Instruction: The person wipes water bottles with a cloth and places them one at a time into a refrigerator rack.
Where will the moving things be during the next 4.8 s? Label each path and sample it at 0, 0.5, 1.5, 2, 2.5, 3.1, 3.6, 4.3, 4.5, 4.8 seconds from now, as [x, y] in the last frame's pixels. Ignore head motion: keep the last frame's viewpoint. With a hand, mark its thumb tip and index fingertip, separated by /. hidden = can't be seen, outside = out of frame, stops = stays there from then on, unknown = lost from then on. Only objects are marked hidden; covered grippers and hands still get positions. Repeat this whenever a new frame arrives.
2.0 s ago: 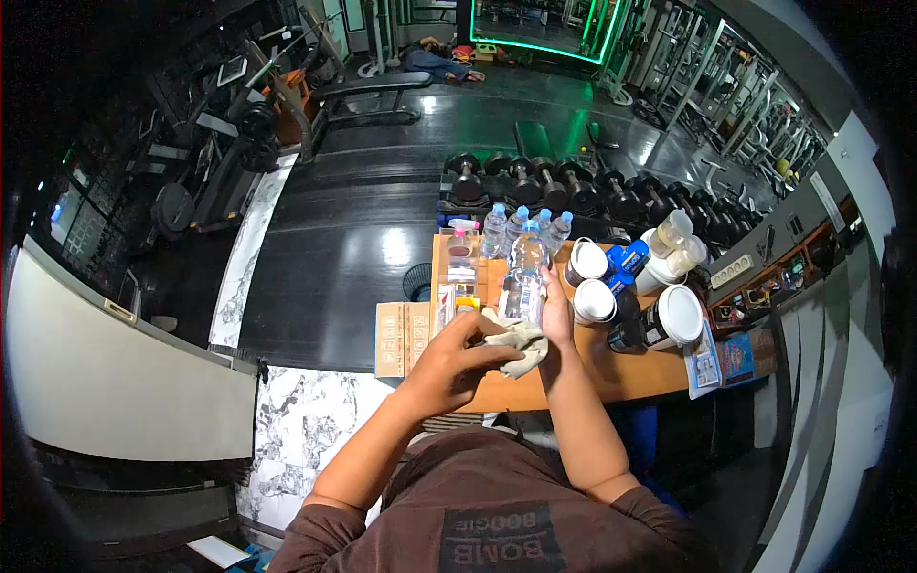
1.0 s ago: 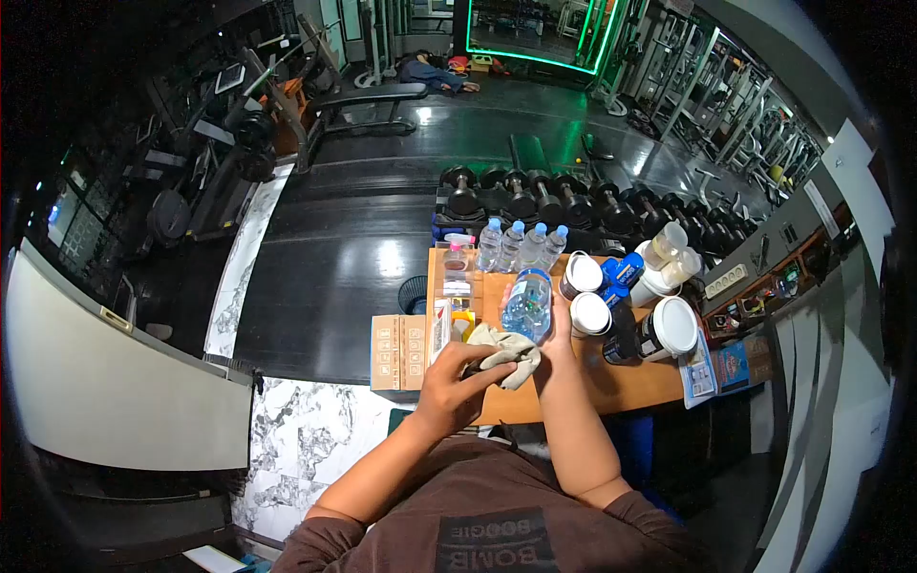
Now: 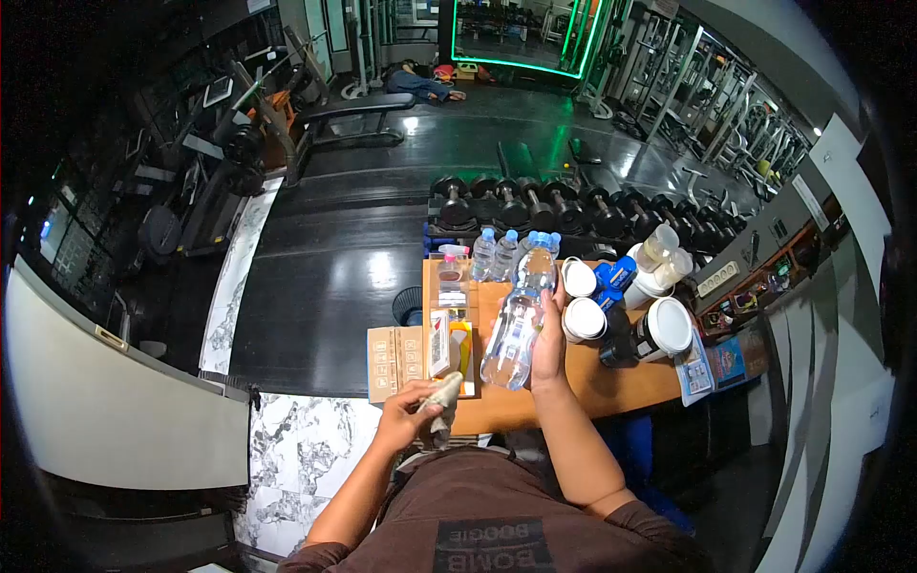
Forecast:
beige cloth: [443, 400] [381, 378] [383, 341] [365, 425] [333, 525] [312, 535] [371, 528] [396, 540] [396, 556] [393, 565]
clear water bottle with blue cap: [519, 318] [467, 360] [482, 369] [410, 522] outside outside [341, 553] [373, 564] outside outside
left hand: [441, 406]/[443, 390] [362, 360]/[371, 347] [371, 319]/[388, 314] [370, 399]/[399, 411] [347, 516]/[365, 532] [320, 533]/[330, 544] [379, 525]/[386, 532] [405, 539]/[409, 543] [400, 555]/[406, 559] [397, 566]/[406, 569]
right hand: [550, 288]/[548, 265] [486, 348]/[503, 311] [502, 374]/[483, 363] [414, 534]/[444, 512] outside outside [341, 540]/[345, 552] [380, 559]/[379, 572] [384, 571]/outside outside

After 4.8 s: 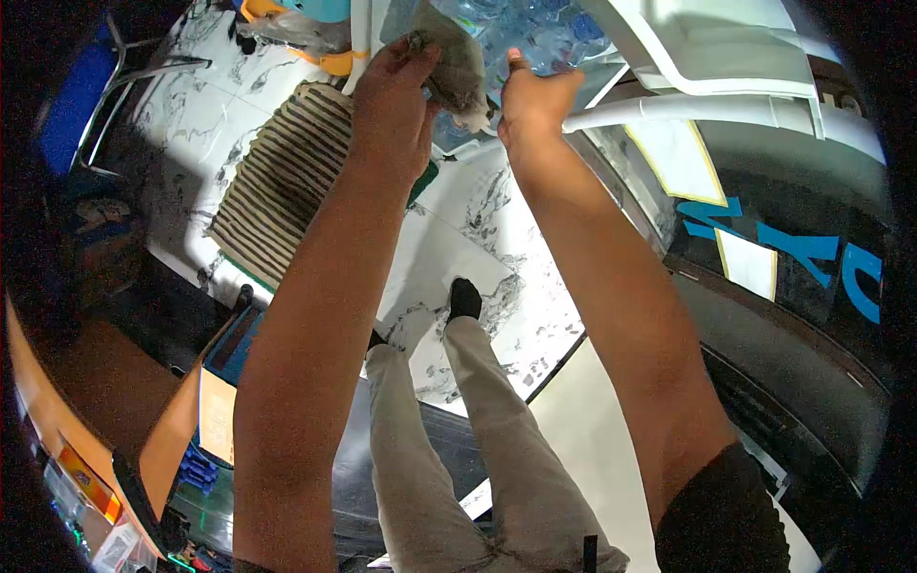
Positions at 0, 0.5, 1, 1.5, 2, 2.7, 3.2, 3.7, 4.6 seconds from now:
beige cloth: [456, 66] [415, 103] [335, 163] [247, 478] hidden hidden hidden hidden hidden
left hand: [442, 54]/[431, 33] [385, 82]/[394, 69] [304, 157]/[314, 142] [210, 491]/[209, 456] unknown
right hand: [508, 47]/[551, 57] [521, 53]/[553, 62] [481, 68]/[502, 69] [393, 360]/[396, 250] unknown

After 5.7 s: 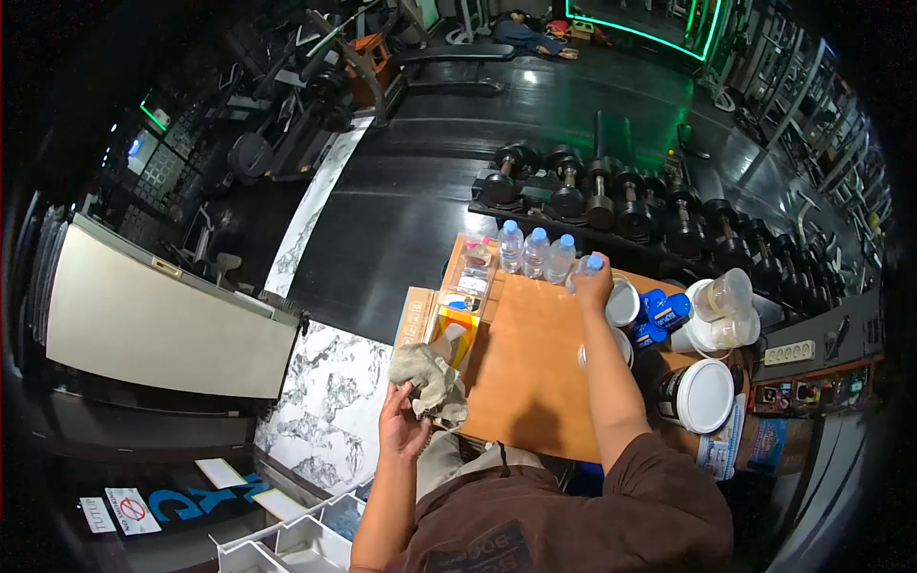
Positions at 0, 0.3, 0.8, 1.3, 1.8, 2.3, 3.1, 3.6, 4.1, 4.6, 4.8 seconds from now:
beige cloth: [428, 382] [413, 377] [365, 353] [338, 332] [366, 369] [345, 388] [371, 369] [348, 389] [354, 347] [313, 366] [338, 377]
clear water bottle with blue cap: [583, 272] [579, 297] [482, 376] [376, 413] [385, 403] [373, 414] [379, 408] [379, 412] [355, 415] [371, 415] [382, 410]
left hand: [409, 382]/[407, 364] [390, 373]/[393, 353] [338, 337]/[364, 330] [307, 320]/[341, 289] [350, 359]/[352, 338] [333, 369]/[347, 352] [353, 343]/[367, 321] [336, 365]/[340, 343] [341, 330]/[334, 307] [304, 352]/[295, 314] [346, 395]/[335, 356]
right hand: [574, 268]/[594, 250] [566, 292]/[611, 267] [491, 381]/[518, 321] [361, 406]/[392, 364] [369, 383]/[391, 351] [362, 396]/[371, 369] [369, 383]/[385, 355] [363, 391]/[380, 357] [335, 399]/[362, 350] [386, 394]/[381, 352] [395, 380]/[399, 342]

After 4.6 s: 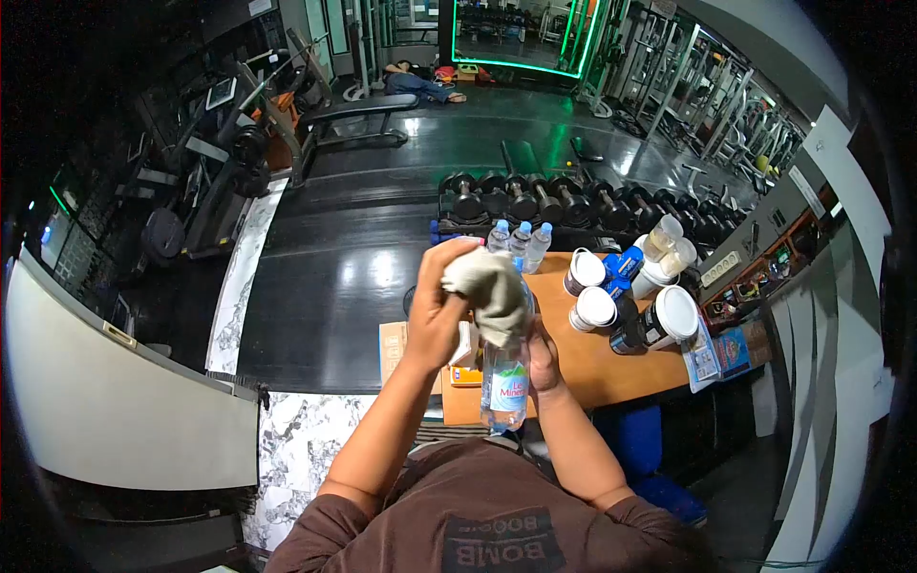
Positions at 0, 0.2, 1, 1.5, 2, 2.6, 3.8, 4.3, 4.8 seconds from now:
beige cloth: [489, 292] [515, 294] [505, 274] [521, 323] [513, 269] [519, 337] [517, 364] [522, 353] [498, 366]
clear water bottle with blue cap: [506, 358] [498, 364] [497, 355] [515, 337] [501, 352] [520, 330] [527, 320] [528, 322] [520, 311]
left hand: [465, 290]/[472, 242] [519, 313]/[517, 269] [487, 294]/[502, 255] [504, 340]/[526, 308] [492, 284]/[509, 249] [491, 348]/[514, 319] [498, 380]/[530, 351] [492, 359]/[523, 335] [470, 369]/[506, 348]
right hand: [535, 313]/[506, 291] [520, 315]/[504, 289] [517, 316]/[507, 291] [555, 305]/[546, 267] [521, 317]/[517, 287] [558, 295]/[548, 262] [561, 295]/[548, 267] [561, 293]/[549, 266] [555, 287]/[549, 262]

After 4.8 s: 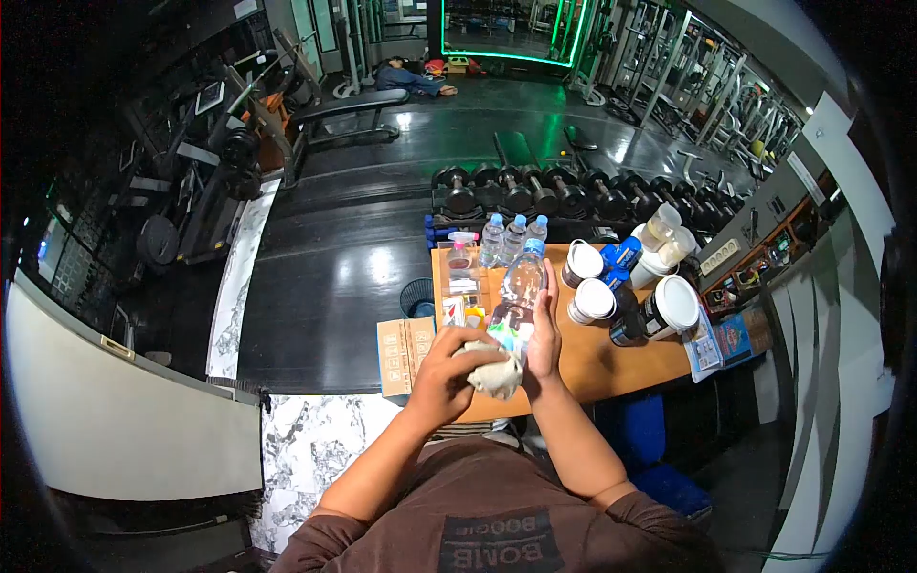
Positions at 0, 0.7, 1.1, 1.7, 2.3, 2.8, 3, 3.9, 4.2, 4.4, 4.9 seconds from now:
beige cloth: [494, 370] [488, 380] [468, 329] [444, 332] [487, 294] [501, 322] [501, 319] [503, 332] [502, 338] [502, 316] [512, 377]
clear water bottle with blue cap: [516, 311] [517, 312] [501, 336] [520, 338] [491, 360] [502, 341] [498, 338] [512, 329] [509, 331] [498, 344] [527, 312]
left hand: [465, 373]/[501, 351] [463, 390]/[497, 369] [455, 347]/[471, 312] [445, 333]/[443, 310] [468, 299]/[488, 269] [489, 348]/[513, 328] [495, 345]/[513, 320] [478, 355]/[509, 330] [473, 360]/[510, 327] [478, 328]/[504, 296] [477, 386]/[519, 374]
right hand: [551, 285]/[545, 259] [549, 283]/[525, 271] [532, 301]/[510, 282] [549, 305]/[503, 306] [504, 324]/[478, 311] [531, 299]/[515, 268] [529, 300]/[516, 268] [539, 292]/[528, 262] [537, 296]/[525, 267] [525, 307]/[517, 275] [548, 286]/[542, 261]

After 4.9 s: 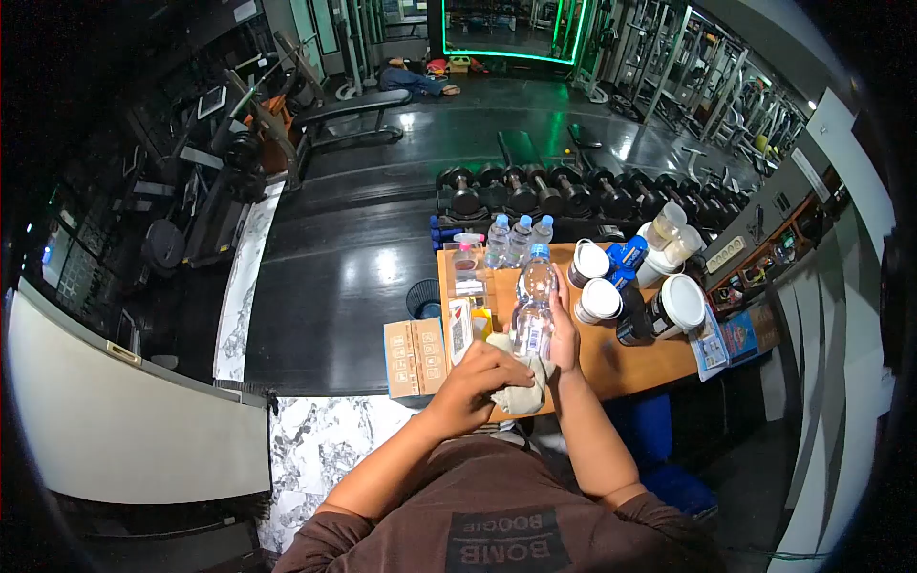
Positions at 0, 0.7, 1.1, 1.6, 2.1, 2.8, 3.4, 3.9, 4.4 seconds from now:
beige cloth: [519, 381] [523, 373] [511, 392] [478, 339] [454, 337] [507, 256] [529, 327] [507, 279] [528, 357]
clear water bottle with blue cap: [533, 315] [528, 322] [532, 320] [519, 338] [533, 334] [501, 355] [519, 340] [500, 354] [530, 318]
left hand: [484, 390]/[526, 378] [500, 370]/[530, 358] [489, 395]/[521, 384] [455, 353]/[476, 322] [434, 357]/[448, 319] [486, 271]/[497, 234] [513, 350]/[534, 318] [491, 287]/[504, 256] [510, 368]/[536, 343]
right hand: [554, 289]/[548, 263] [552, 295]/[547, 267] [564, 293]/[561, 266] [544, 319]/[541, 276] [555, 313]/[513, 315] [528, 311]/[485, 325] [540, 321]/[515, 303] [526, 316]/[500, 309] [550, 300]/[528, 284]

